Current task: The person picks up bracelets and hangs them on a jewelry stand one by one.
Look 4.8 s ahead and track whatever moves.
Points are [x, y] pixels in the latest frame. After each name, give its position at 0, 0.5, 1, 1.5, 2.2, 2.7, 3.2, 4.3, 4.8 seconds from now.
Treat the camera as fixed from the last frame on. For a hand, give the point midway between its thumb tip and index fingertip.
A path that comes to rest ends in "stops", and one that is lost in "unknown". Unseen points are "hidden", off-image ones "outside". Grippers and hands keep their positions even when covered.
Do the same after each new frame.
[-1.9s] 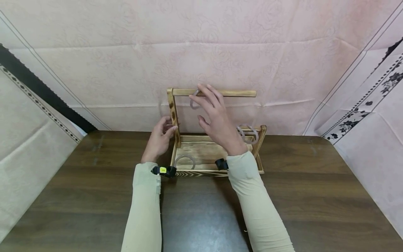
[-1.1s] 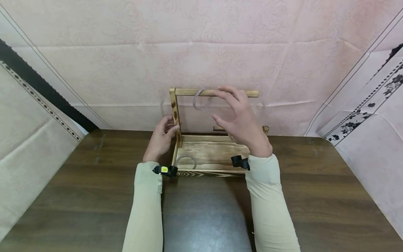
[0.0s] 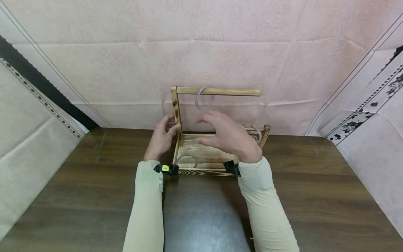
right hand: [194, 133] [184, 144] [182, 150] [181, 155] [183, 161] [183, 160] [183, 162] [182, 159] [183, 157]

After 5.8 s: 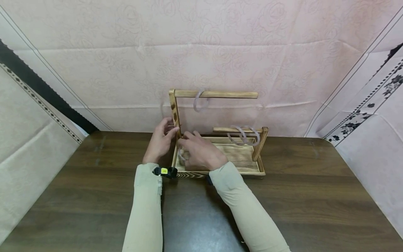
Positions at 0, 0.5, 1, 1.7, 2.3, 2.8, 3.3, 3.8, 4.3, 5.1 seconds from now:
translucent pale lilac bangle: [185, 155] [186, 153] [187, 149] [189, 145] [191, 140] [196, 136] [200, 133] [205, 129] [210, 125] [219, 118]
right hand: [181, 156] [180, 154] [181, 151] [181, 148] [184, 143] [188, 139] [192, 134] [197, 130] [202, 125] [210, 118]

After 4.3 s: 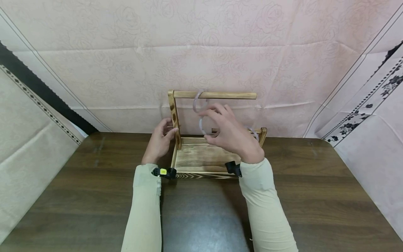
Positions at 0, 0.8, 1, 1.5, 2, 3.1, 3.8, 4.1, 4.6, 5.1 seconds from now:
translucent pale lilac bangle: [209, 125] [218, 119] [221, 117] [223, 115] [227, 114] [236, 110] [243, 109] [245, 108] [249, 107] [250, 104]
right hand: [201, 126] [209, 119] [212, 117] [214, 115] [218, 114] [228, 110] [235, 109] [236, 108] [241, 106] [242, 103]

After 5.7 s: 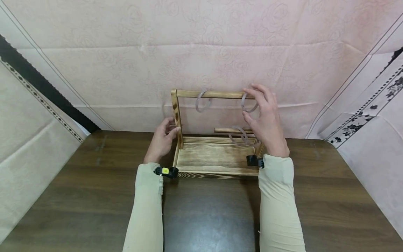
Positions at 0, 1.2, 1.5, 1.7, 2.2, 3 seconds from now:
translucent pale lilac bangle: [250, 102] [240, 102] [238, 102] [236, 102] [231, 102] [229, 104]
right hand: [242, 101] [232, 102] [230, 102] [228, 103] [224, 104] [221, 105]

